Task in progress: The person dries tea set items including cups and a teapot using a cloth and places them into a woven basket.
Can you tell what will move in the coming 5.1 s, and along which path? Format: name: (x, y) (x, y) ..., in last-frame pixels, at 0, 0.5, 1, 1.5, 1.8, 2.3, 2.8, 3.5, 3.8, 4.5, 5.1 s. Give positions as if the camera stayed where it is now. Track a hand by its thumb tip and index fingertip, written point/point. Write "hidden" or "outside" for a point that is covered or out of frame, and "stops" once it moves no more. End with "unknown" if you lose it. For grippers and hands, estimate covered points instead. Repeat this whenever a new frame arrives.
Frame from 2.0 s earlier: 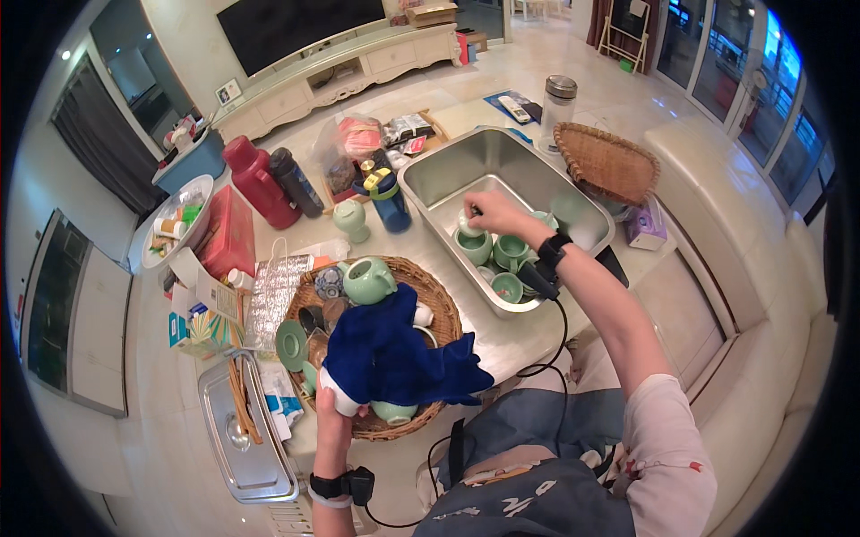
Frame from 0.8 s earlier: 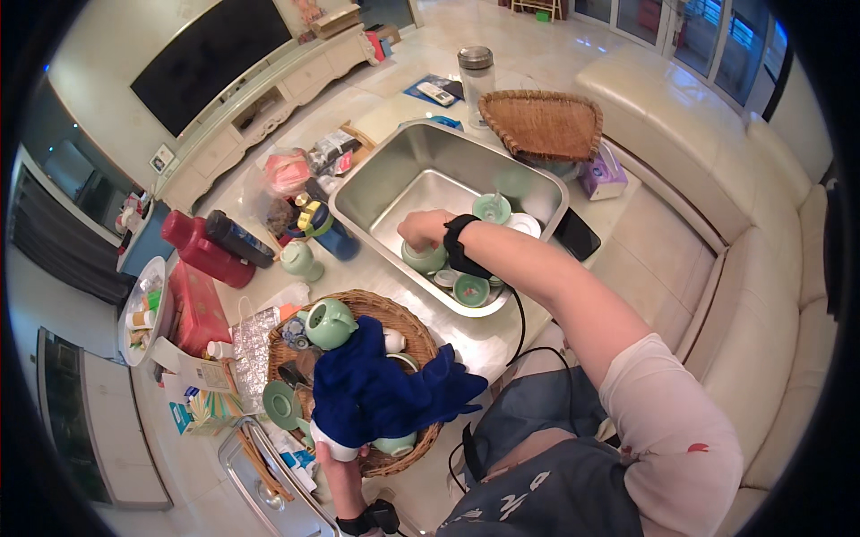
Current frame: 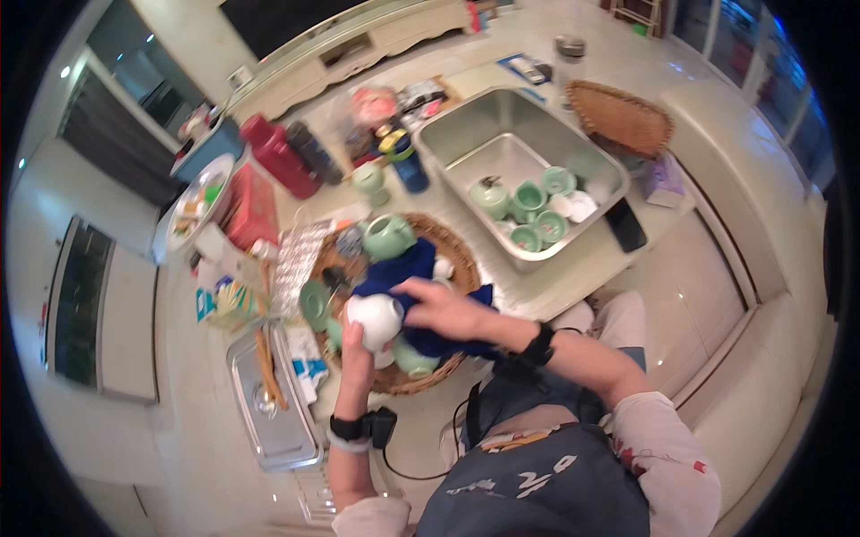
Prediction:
dark blue cloth: (417, 285) (428, 303) (457, 322) (462, 324) (443, 288) (441, 286) (460, 330) (462, 297) stops
white tea bowl: (375, 320) (387, 300) (403, 275) (408, 276) (374, 278) (385, 291) (394, 285) (424, 265) (526, 134) (572, 187) (586, 203)
left hand: (358, 318)/(367, 294) (376, 305)/(361, 271) (422, 291)/(386, 252) (431, 300)/(386, 239) (395, 295)/(352, 251) (372, 291)/(376, 261) (361, 260)/(386, 258) (394, 266)/(411, 249) (374, 302)/(385, 283) (350, 343)/(358, 336) (365, 347)/(370, 340)
right hand: (412, 311)/(396, 285) (386, 313)/(370, 285) (421, 264)/(409, 273) (416, 265)/(421, 268) (424, 247)/(429, 254) (417, 316)/(402, 307) (431, 310)/(414, 304) (458, 283)/(460, 272) (539, 142)/(539, 140) (598, 189)/(591, 189) (601, 215)/(601, 215)

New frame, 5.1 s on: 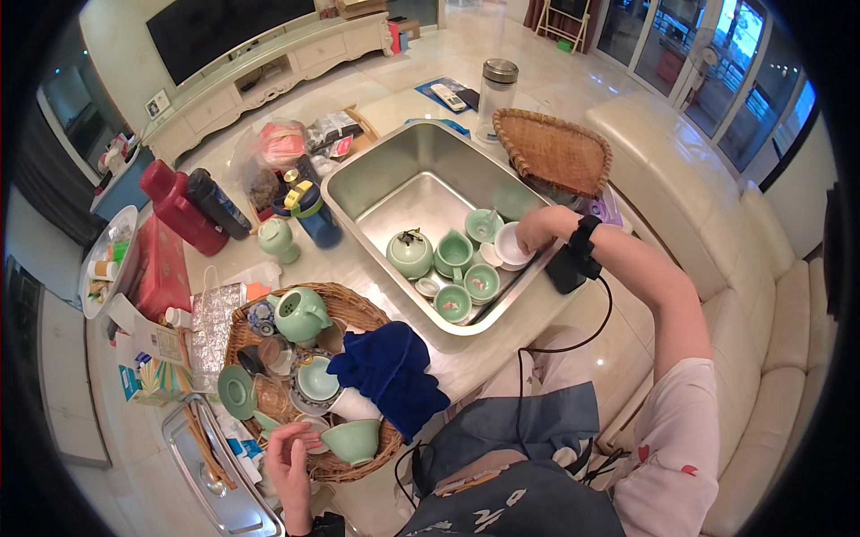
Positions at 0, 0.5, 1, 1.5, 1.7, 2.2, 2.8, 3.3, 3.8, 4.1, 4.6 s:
dark blue cloth: (390, 376) (390, 376) (384, 379) (390, 372) (389, 379) (378, 387) (380, 393) (361, 394) (373, 370) (374, 357) (372, 397)
green gaiwan bowl: (352, 442) (352, 442) (352, 442) (352, 442) (358, 432) (309, 426) (339, 393) (318, 394) (320, 383) (343, 400) (322, 397)
left hand: (296, 439)/(300, 429) (306, 443)/(306, 436) (350, 399)/(338, 391) (357, 430)/(326, 410) (385, 444)/(337, 418) (295, 423)/(286, 402) (363, 403)/(326, 373) (292, 385)/(315, 362) (280, 387)/(313, 356) (348, 401)/(322, 372) (340, 391)/(337, 371)
right hand: (531, 254)/(530, 253) (526, 243)/(524, 242) (405, 391)/(375, 356) (417, 357)/(411, 342) (406, 368)/(408, 350) (387, 402)/(362, 379) (360, 358)/(341, 360) (369, 421)/(341, 410) (370, 381)/(354, 364) (367, 381)/(359, 376) (346, 361)/(326, 364)

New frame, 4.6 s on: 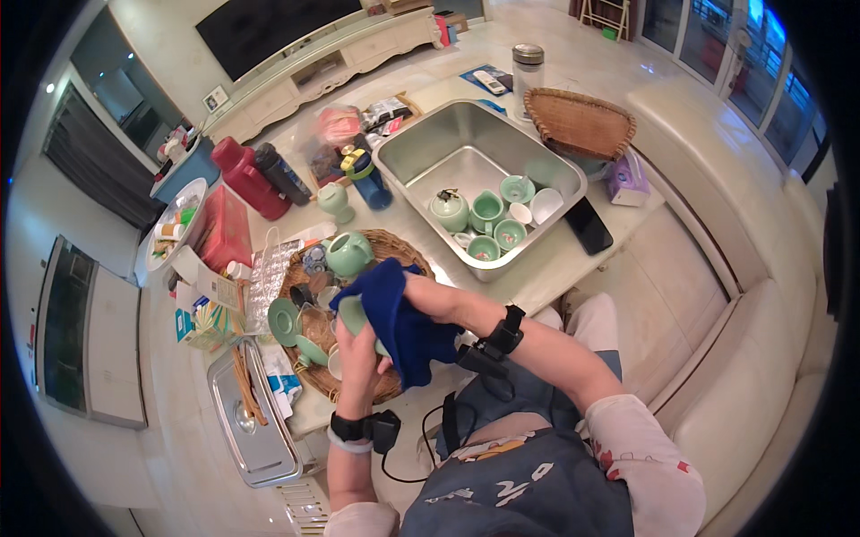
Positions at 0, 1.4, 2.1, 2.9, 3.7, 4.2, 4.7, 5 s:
dark blue cloth: (400, 320) (396, 290) stops
green gaiwan bowl: (357, 318) (379, 332) (489, 165) stops
left hand: (374, 313)/(374, 298) (368, 332)/(354, 321) (375, 374)/(368, 363) (357, 376)/(345, 362) (337, 354)/(332, 353) (316, 358)/(304, 343) (319, 369)/(306, 342) (314, 366)/(307, 343)
right hand: (380, 282)/(364, 288) (400, 322)/(404, 298) (506, 161)/(503, 169) (498, 153)/(504, 158) (422, 308)/(413, 293) (430, 321)/(420, 302) (432, 316)/(420, 305) (421, 316)/(419, 298)

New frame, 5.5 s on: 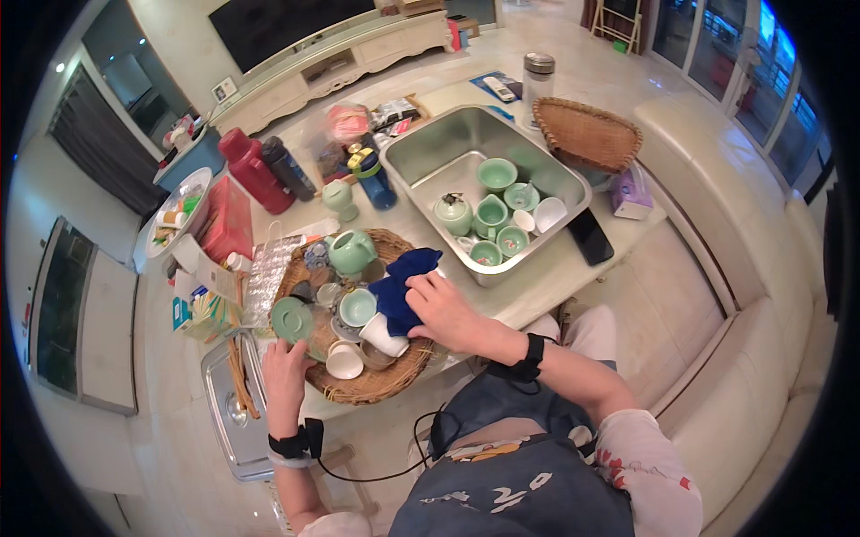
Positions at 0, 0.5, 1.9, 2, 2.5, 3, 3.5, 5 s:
dark blue cloth: (402, 286) (402, 292) (405, 277) (409, 296) (388, 290) (394, 304) (408, 303) (408, 303)
green gaiwan lid: (303, 344) (288, 343) (353, 303) (370, 293) (355, 296) (340, 300) (447, 181) (500, 171)
left hand: (309, 362)/(303, 351) (274, 343)/(280, 343) (339, 311)/(337, 284) (374, 309)/(359, 289) (376, 319)/(366, 300) (345, 310)/(339, 294) (380, 327)/(373, 296) (291, 319)/(281, 300)
right hand: (415, 328)/(415, 302) (415, 296)/(422, 287) (381, 315)/(378, 300) (390, 277)/(387, 277) (364, 317)/(357, 300) (388, 324)/(391, 296) (460, 181)/(465, 167) (437, 319)/(420, 295)

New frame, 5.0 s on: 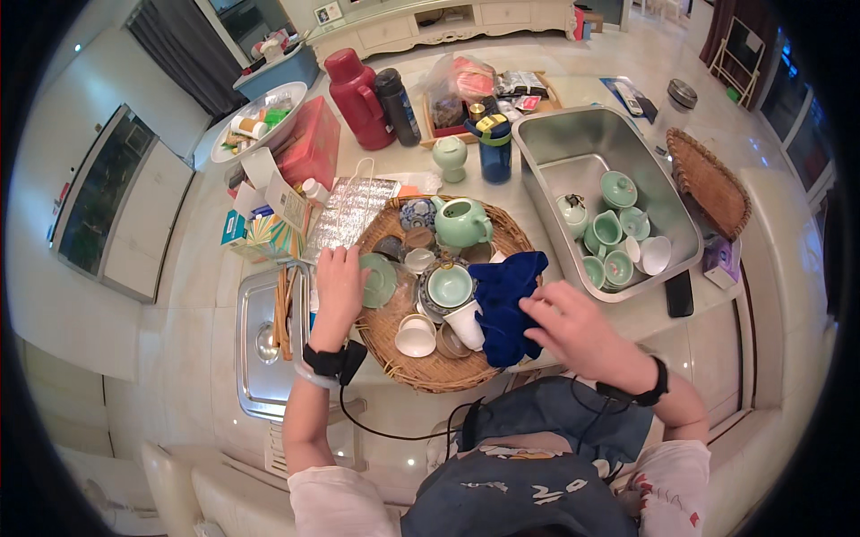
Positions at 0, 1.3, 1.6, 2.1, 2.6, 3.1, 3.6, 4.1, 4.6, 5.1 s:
dark blue cloth: (508, 306) (508, 306) (508, 306) (512, 300) (492, 310) (498, 293) (544, 299) (537, 312) (511, 341) (517, 317)
green saucer: (376, 279) (390, 297) stops
clear glass pitcher: hidden (386, 290) (400, 288) (422, 284) (422, 286) (472, 285) (512, 267) (480, 294) (466, 312) (493, 322)
left hand: (361, 274)/(357, 251) (359, 286)/(352, 254) (390, 285)/(393, 252) (403, 292)/(428, 274) (400, 278)/(376, 276) (434, 275)/(427, 288) (462, 273)/(464, 291) (434, 301)/(413, 316) (459, 324)/(451, 354) (518, 362)/(509, 342)
right hand: (536, 332)/(531, 303) (501, 353)/(503, 323) (497, 356)/(503, 324) (490, 348)/(509, 330) (475, 345)/(489, 325) (513, 293)/(515, 266) (519, 291)/(515, 265) (533, 293)/(531, 278) (499, 386)/(491, 337) (492, 386)/(474, 326)

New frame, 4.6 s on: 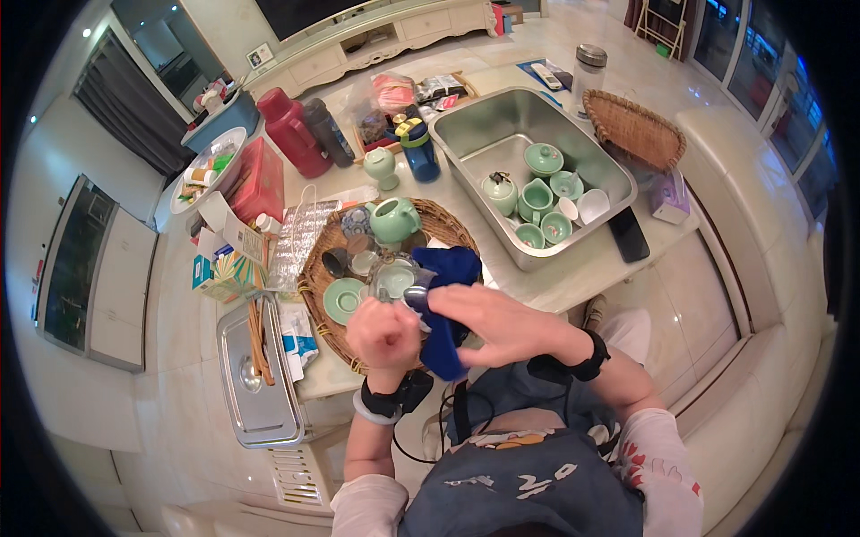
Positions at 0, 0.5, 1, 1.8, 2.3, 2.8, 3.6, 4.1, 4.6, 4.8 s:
dark blue cloth: (447, 306) (453, 286) (460, 282) (462, 288) (453, 267) (484, 282) (464, 296) (454, 287) stops
clear glass pitcher: (400, 289) (430, 294) (441, 292) (464, 303) (425, 278) (391, 269) (403, 266) (382, 243) (486, 134) (512, 120)
left hand: (398, 302)/(395, 329) (459, 324)/(440, 303) (462, 296)/(444, 279) (474, 334)/(438, 323) (446, 326)/(428, 336) (387, 301)/(408, 300) (401, 294)/(429, 308) (367, 278)/(389, 283) (426, 164)/(413, 150) (388, 215)/(378, 199)
right hand: (452, 354)/(432, 308) (449, 357)/(420, 306) (471, 341)/(446, 308) (473, 344)/(444, 315) (451, 310)/(433, 298) (511, 280)/(505, 253) (453, 255)/(437, 265) (446, 233)/(448, 214) (503, 112)/(512, 124) (530, 109)/(536, 121)

